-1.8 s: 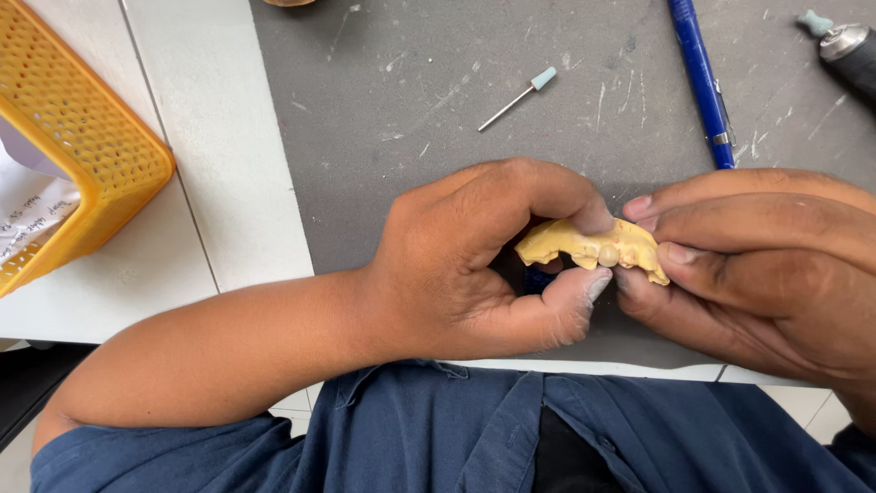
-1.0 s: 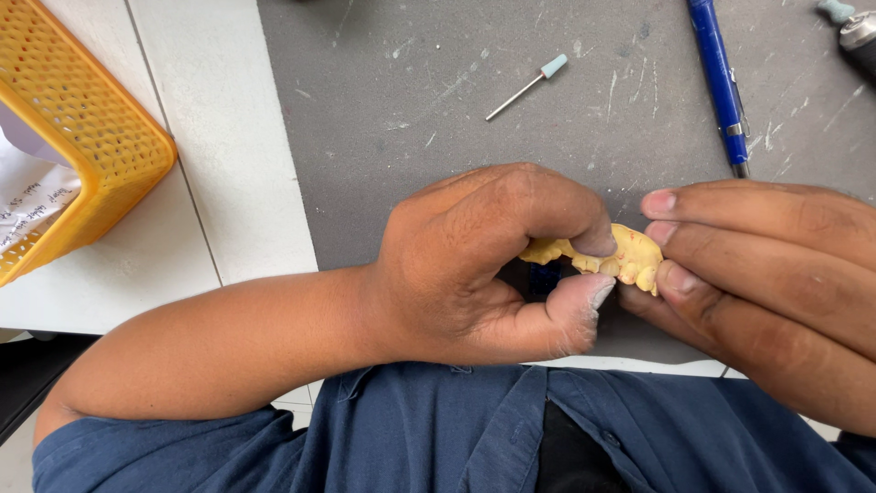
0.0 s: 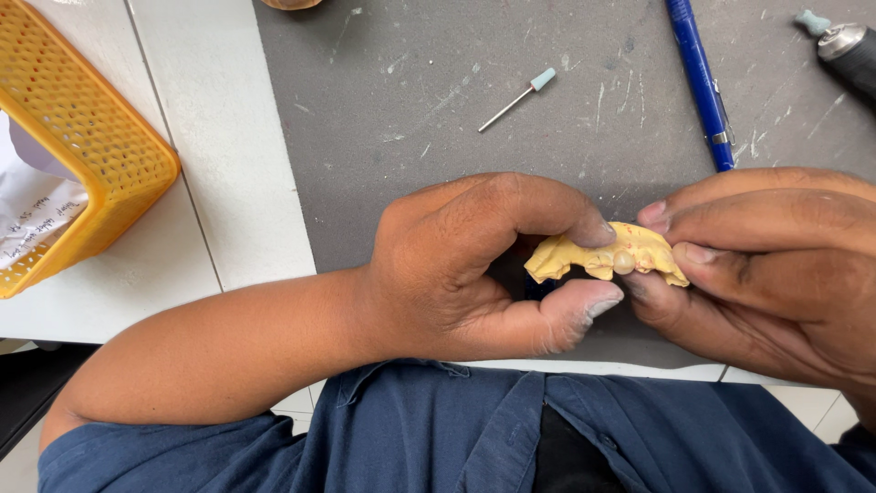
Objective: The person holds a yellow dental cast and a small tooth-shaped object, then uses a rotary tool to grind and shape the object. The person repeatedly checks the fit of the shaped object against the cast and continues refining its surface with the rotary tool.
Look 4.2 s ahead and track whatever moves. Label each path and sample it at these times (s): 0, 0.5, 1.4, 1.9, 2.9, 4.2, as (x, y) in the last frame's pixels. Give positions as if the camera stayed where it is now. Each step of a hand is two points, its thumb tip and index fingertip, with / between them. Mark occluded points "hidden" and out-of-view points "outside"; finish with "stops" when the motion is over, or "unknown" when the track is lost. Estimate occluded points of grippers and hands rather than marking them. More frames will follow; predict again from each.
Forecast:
yellow dental cast: (606, 252) (640, 258) (614, 257) (617, 253) (648, 278) (592, 273)
small tooth-shaped crown: (623, 262) (617, 273) (628, 270) (631, 269) (611, 276) (608, 273)
left hand: (609, 301)/(592, 235) (609, 289)/(615, 261) (604, 306)/(584, 246) (600, 295)/(588, 247) (610, 295)/(655, 250) (607, 303)/(645, 240)
right hand: (628, 291)/(668, 258) (625, 303)/(659, 270) (641, 307)/(663, 269) (645, 299)/(669, 266) (628, 298)/(647, 280) (628, 291)/(655, 277)

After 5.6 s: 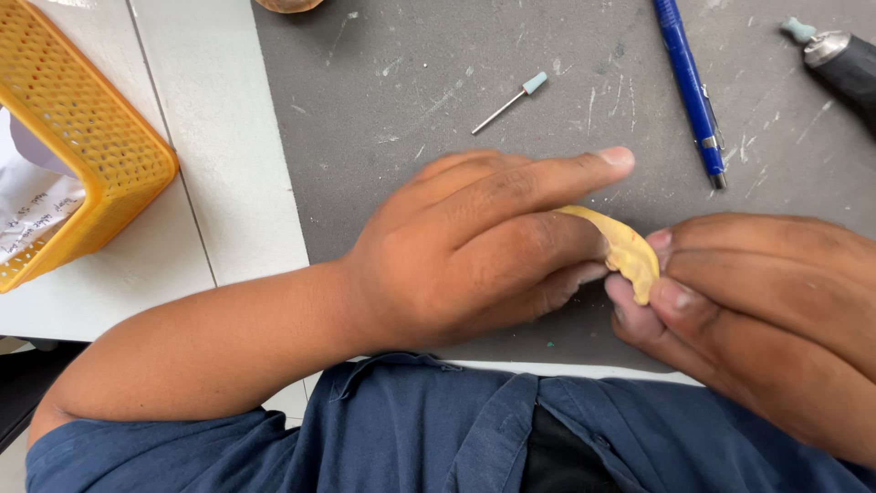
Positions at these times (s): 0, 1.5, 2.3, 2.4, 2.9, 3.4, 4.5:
yellow dental cast: (619, 241) (606, 126) stops
small tooth-shaped crown: hidden (636, 293) (622, 352) (621, 373) (624, 366) (630, 358) (625, 357)
black rotary handpiece: (840, 62) (840, 62) (785, 185) (716, 225) (686, 246) (676, 246) (672, 250)
left hand: (586, 256)/(587, 232) (616, 310)/(618, 303) (607, 359)/(592, 347) (611, 380)/(592, 364) (619, 374)/(606, 365) (615, 367)/(600, 353) (609, 372)/(597, 355)
right hand: (619, 322)/(644, 288) (667, 298)/(639, 261) (653, 316)/(755, 214) (597, 355)/(715, 247) (577, 379)/(693, 268) (578, 390)/(694, 269) (570, 368)/(690, 271)

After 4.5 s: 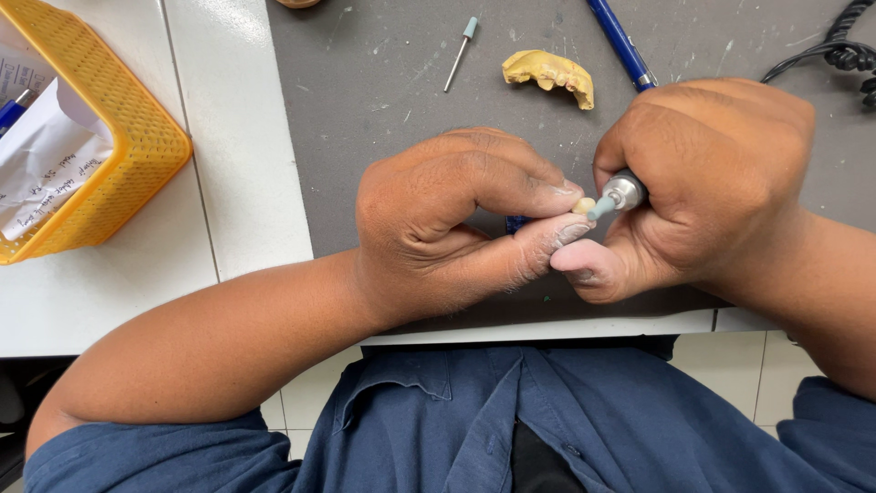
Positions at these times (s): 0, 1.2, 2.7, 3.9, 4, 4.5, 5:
small tooth-shaped crown: (583, 207) (588, 213) (589, 219) (576, 195) (573, 193) (567, 190) (582, 204)
black rotary handpiece: (626, 189) (630, 193) (630, 191) (673, 212) (673, 210) (683, 246) (659, 184)
left hand: (574, 231)/(559, 205) (574, 236)/(563, 211) (574, 241)/(568, 217) (548, 221)/(553, 198) (546, 220)/(547, 197) (547, 223)/(541, 198) (557, 226)/(556, 220)
right hand: (546, 261)/(633, 170) (547, 266)/(633, 174) (554, 280)/(633, 172) (556, 252)/(636, 175) (563, 249)/(628, 179) (568, 254)/(597, 174) (546, 243)/(638, 155)

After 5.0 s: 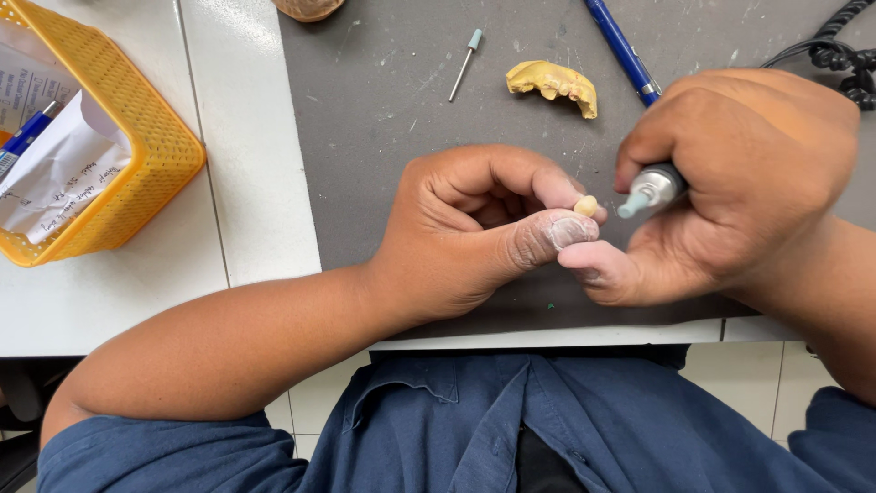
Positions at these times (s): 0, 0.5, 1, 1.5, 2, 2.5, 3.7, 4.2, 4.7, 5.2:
small tooth-shaped crown: (586, 207) (591, 208) (592, 201) (590, 202) (594, 209) (603, 221) (596, 223) (582, 219) (597, 217) (597, 211)
black rotary handpiece: (658, 186) (640, 184) (638, 180) (633, 185) (639, 186) (642, 191) (635, 194) (671, 187) (645, 183) (638, 183)
left hand: (562, 228)/(560, 222) (567, 226)/(572, 227) (567, 220)/(573, 222) (568, 221)/(573, 222) (567, 225)/(572, 225) (573, 238)/(575, 236) (565, 237)/(569, 232) (563, 234)/(566, 226) (572, 232)/(573, 227) (570, 227)/(576, 220)
right hand: (551, 245)/(639, 162) (554, 256)/(641, 164) (559, 259)/(643, 164) (558, 264)/(640, 167) (556, 255)/(644, 164) (564, 275)/(649, 171) (559, 278)/(644, 174) (581, 237)/(667, 162) (559, 262)/(657, 166) (550, 271)/(656, 171)

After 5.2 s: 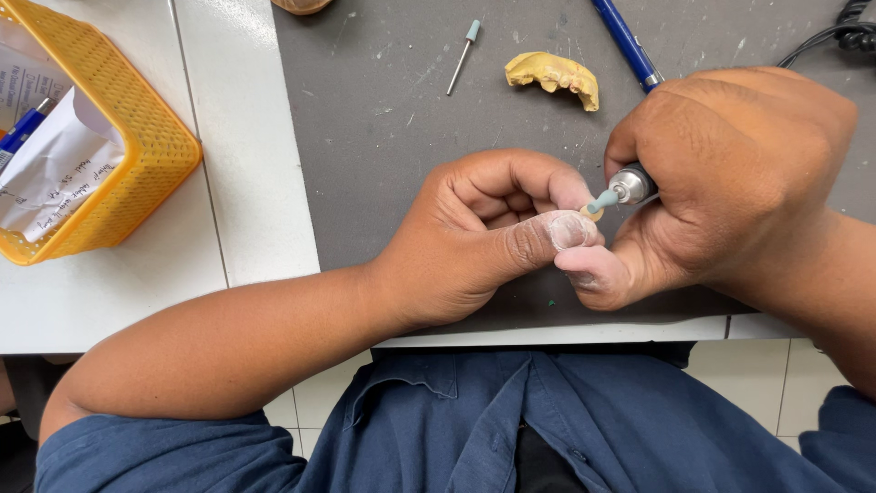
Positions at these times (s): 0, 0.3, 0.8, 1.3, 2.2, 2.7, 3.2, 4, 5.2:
small tooth-shaped crown: (591, 212) (587, 209) (585, 206) (581, 197) (575, 219) (570, 214) (568, 247) (564, 239) (568, 222)
black rotary handpiece: (632, 183) (630, 184) (631, 182) (625, 183) (722, 2) (678, 103) (641, 189) (620, 196) (623, 186)
left hand: (563, 228)/(571, 221) (559, 225)/(566, 222) (561, 220)/(569, 217) (556, 216)/(563, 214) (560, 250)/(549, 242) (558, 242)/(551, 230) (555, 269)/(555, 249) (549, 262)/(554, 243) (545, 239)/(552, 234)
right hand: (543, 273)/(652, 171) (538, 263)/(649, 171) (544, 256)/(650, 168) (540, 248)/(641, 170) (657, 74)/(671, 82) (636, 125)/(696, 85) (562, 277)/(634, 172) (551, 278)/(630, 175) (550, 268)/(630, 164)

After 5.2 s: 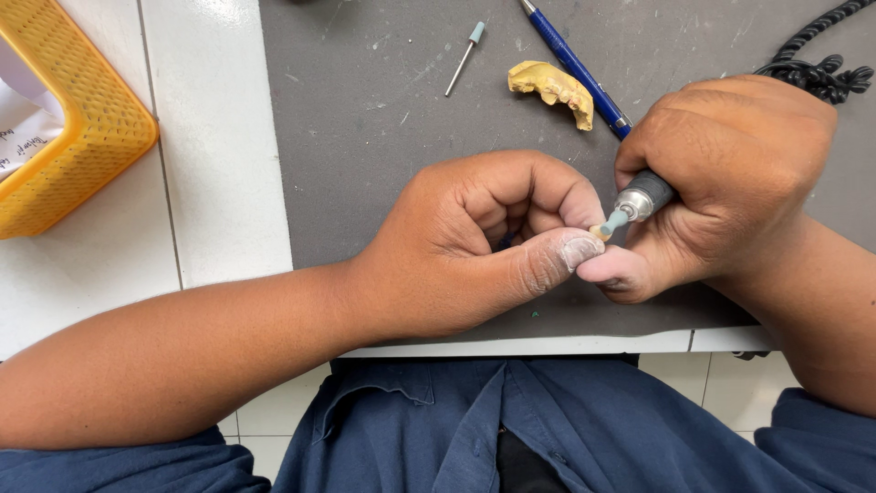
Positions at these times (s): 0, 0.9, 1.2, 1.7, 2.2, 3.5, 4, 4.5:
yellow dental cast: (553, 85) (553, 85) (553, 85) (553, 85) (553, 85) (553, 85) (553, 85) (518, 116)
small tooth-shaped crown: (600, 231) (598, 227) (596, 228) (596, 227) (594, 224) (607, 185) hidden hidden
black rotary handpiece: (643, 196) (661, 195) (657, 192) (650, 192) (650, 190) (795, 37) stops
left hand: (579, 250)/(577, 242) (568, 244)/(584, 225) (570, 245)/(579, 223) (562, 243)/(573, 226) (565, 240)/(564, 234) (590, 224)/(578, 205) (580, 218)/(613, 155) (547, 188)/(553, 159)
right hand: (566, 276)/(645, 173) (563, 257)/(657, 174) (563, 258)/(653, 172) (560, 265)/(647, 170) (558, 253)/(650, 167) (680, 137)/(662, 107) (751, 114)/(735, 112) (681, 183)/(686, 168)

